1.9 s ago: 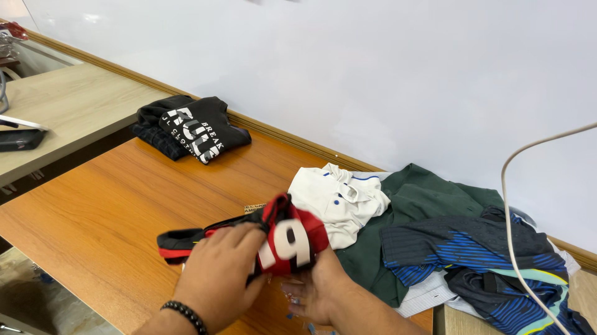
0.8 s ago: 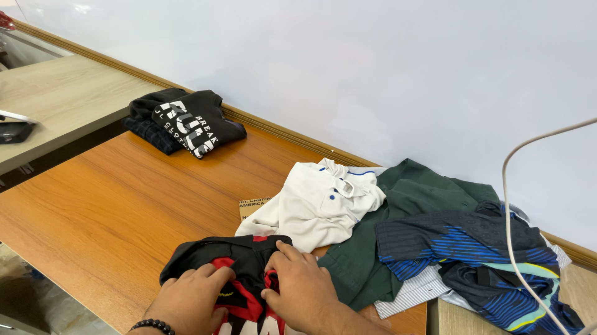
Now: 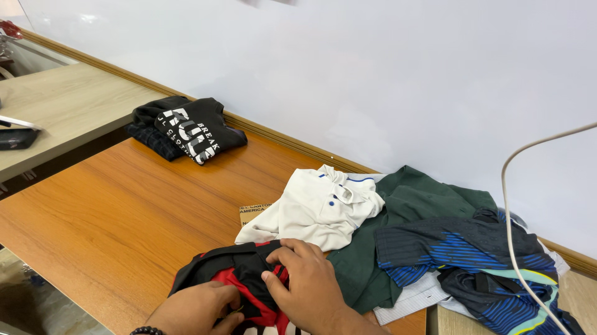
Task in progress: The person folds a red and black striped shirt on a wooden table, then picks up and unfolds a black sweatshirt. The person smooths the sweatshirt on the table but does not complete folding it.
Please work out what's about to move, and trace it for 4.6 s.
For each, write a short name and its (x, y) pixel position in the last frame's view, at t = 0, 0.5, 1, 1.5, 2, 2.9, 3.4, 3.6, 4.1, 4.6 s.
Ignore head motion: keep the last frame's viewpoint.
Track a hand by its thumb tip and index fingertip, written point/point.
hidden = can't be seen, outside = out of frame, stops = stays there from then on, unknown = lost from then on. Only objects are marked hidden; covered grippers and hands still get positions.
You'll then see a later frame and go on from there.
red and black striped shirt: (244, 290) (242, 289) (247, 289) (267, 282) stops
black sweatshirt with white lettering: (191, 128) (191, 128) (191, 128) (191, 128) (191, 128) (209, 145) (208, 141) (208, 139) (207, 134) (233, 150)
left hand: (238, 318)/(231, 306) (207, 322)/(212, 281) (189, 315)/(187, 294) (179, 282)/(173, 275) (185, 227)/(187, 215) (205, 173)/(200, 153) unknown
right hand: (266, 279)/(272, 261) (269, 334)/(265, 276) (274, 273)/(278, 261) (266, 246)/(271, 237) (261, 218)/(273, 210) (282, 190)/(297, 188) (281, 187)/(294, 187) (279, 189)/(291, 189) (268, 188)/(279, 189) (295, 152)/(300, 170)

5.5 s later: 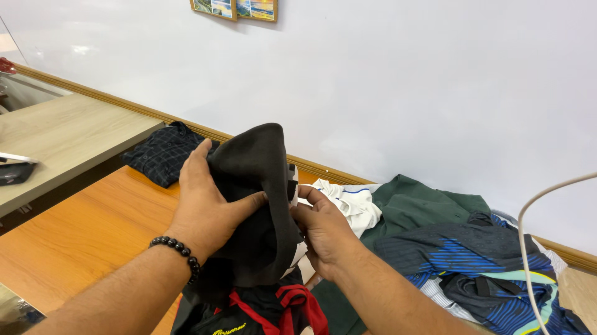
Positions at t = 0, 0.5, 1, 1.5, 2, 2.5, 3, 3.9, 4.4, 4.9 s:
black sweatshirt with white lettering: (252, 209) (264, 220) (281, 223) (285, 203) (281, 241) (275, 235) (269, 217) (291, 212) (282, 214) (284, 153)
left hand: (264, 190)/(216, 141) (274, 168)/(276, 178) (273, 207)/(286, 191) (267, 169)/(249, 180) (273, 162)/(264, 154) (249, 178)/(232, 152) (185, 118)/(190, 111) (222, 189)/(207, 195) (203, 175)/(204, 201) (165, 129)/(168, 117)
right hand: (290, 207)/(288, 193) (304, 168)/(299, 177) (316, 148)/(298, 154) (374, 122)/(353, 120) (285, 192)/(304, 165) (298, 173)/(290, 168) (324, 203)/(336, 204) (383, 155)/(383, 170) (366, 160)/(332, 170) (420, 111)/(418, 99)

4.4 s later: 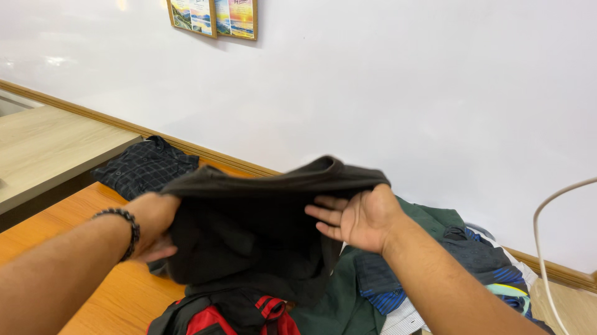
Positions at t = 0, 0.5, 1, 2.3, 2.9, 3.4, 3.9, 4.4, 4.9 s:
red and black striped shirt: (227, 316) (227, 316) (227, 316) (244, 320) (236, 330) (236, 324) (238, 332) outside outside
black sweatshirt with white lettering: (266, 233) (267, 172) (274, 216) (262, 233) (259, 236) (273, 239) stops
left hand: (186, 190)/(187, 216) (146, 145)/(149, 132) (210, 226)/(188, 220) (222, 328)/(201, 280) (215, 315)/(173, 320) (220, 299)/(181, 296) (217, 318)/(205, 325) (203, 323)/(212, 332) (194, 321)/(204, 332)
right hand: (352, 175)/(318, 184) (403, 128)/(401, 117) (399, 145)/(390, 154) (372, 175)/(378, 181) (336, 209)/(342, 214) (290, 275)/(328, 264) (262, 310)/(265, 305) (255, 314)/(257, 332) (256, 310)/(251, 333)

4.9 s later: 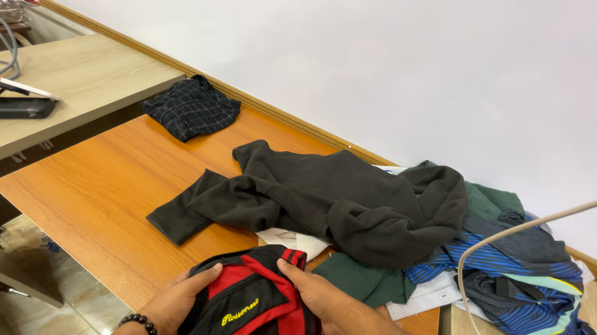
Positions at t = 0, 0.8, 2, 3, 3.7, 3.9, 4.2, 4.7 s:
red and black striped shirt: (250, 298) (242, 294) (238, 228) (303, 196) (295, 231) (291, 234) (272, 227) (266, 231)
left hand: (219, 261)/(226, 273) (224, 293)/(206, 283) (184, 182)/(201, 190) (218, 142)/(218, 190) (323, 229)/(331, 166) (300, 240)/(316, 176) (245, 170)/(219, 158) (225, 179)/(239, 211)
right hand: (278, 261)/(269, 282) (262, 308)/(274, 277) (267, 226)/(265, 204) (309, 171)/(307, 156) (313, 178)/(299, 160) (325, 176)/(300, 170) (325, 175)/(306, 176) (342, 172)/(302, 183)

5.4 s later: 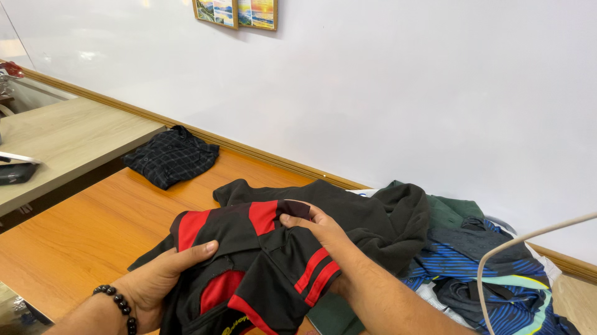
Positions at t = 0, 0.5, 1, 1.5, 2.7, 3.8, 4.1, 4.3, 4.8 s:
red and black striped shirt: (247, 265) (233, 263) (215, 246) (136, 210) (103, 206) stops
black sweatshirt with white lettering: (340, 214) (340, 214) (340, 214) (340, 214) (340, 214) (272, 240) (246, 304) (255, 302) (188, 332)
left hand: (214, 242)/(225, 249) (207, 232)/(220, 236) (198, 228)/(209, 234) (118, 196)/(110, 216) (195, 234)/(183, 210) (189, 207)/(192, 207) (234, 228)/(244, 177) (212, 291)/(222, 280) (148, 318)/(156, 318)
right hand: (281, 215)/(277, 208) (267, 251)/(271, 230) (255, 218)/(269, 217) (253, 199)/(258, 212) (277, 222)/(279, 227) (263, 213)/(258, 198) (235, 245)/(227, 234) (241, 236)/(235, 239) (203, 257)/(193, 269)

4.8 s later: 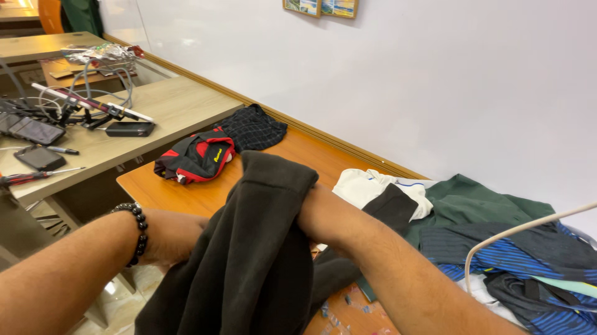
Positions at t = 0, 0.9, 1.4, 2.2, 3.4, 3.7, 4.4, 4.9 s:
black sweatshirt with white lettering: (247, 256) (197, 247) (233, 255) (164, 281) (211, 260) (246, 253) (219, 240) (251, 231)
left hand: (220, 238)/(224, 241) (148, 167)/(117, 148) (198, 234)/(210, 242) (43, 162)/(55, 165) (172, 186)/(181, 195) (221, 240)/(235, 224) (145, 161)/(120, 141) (166, 196)/(165, 183)
right hand: (270, 189)/(260, 202) (236, 196)/(224, 207) (265, 152)/(259, 158) (220, 210)/(230, 210) (248, 136)/(231, 143) (279, 115)/(261, 122) (284, 162)/(278, 152) (344, 122)/(338, 155)

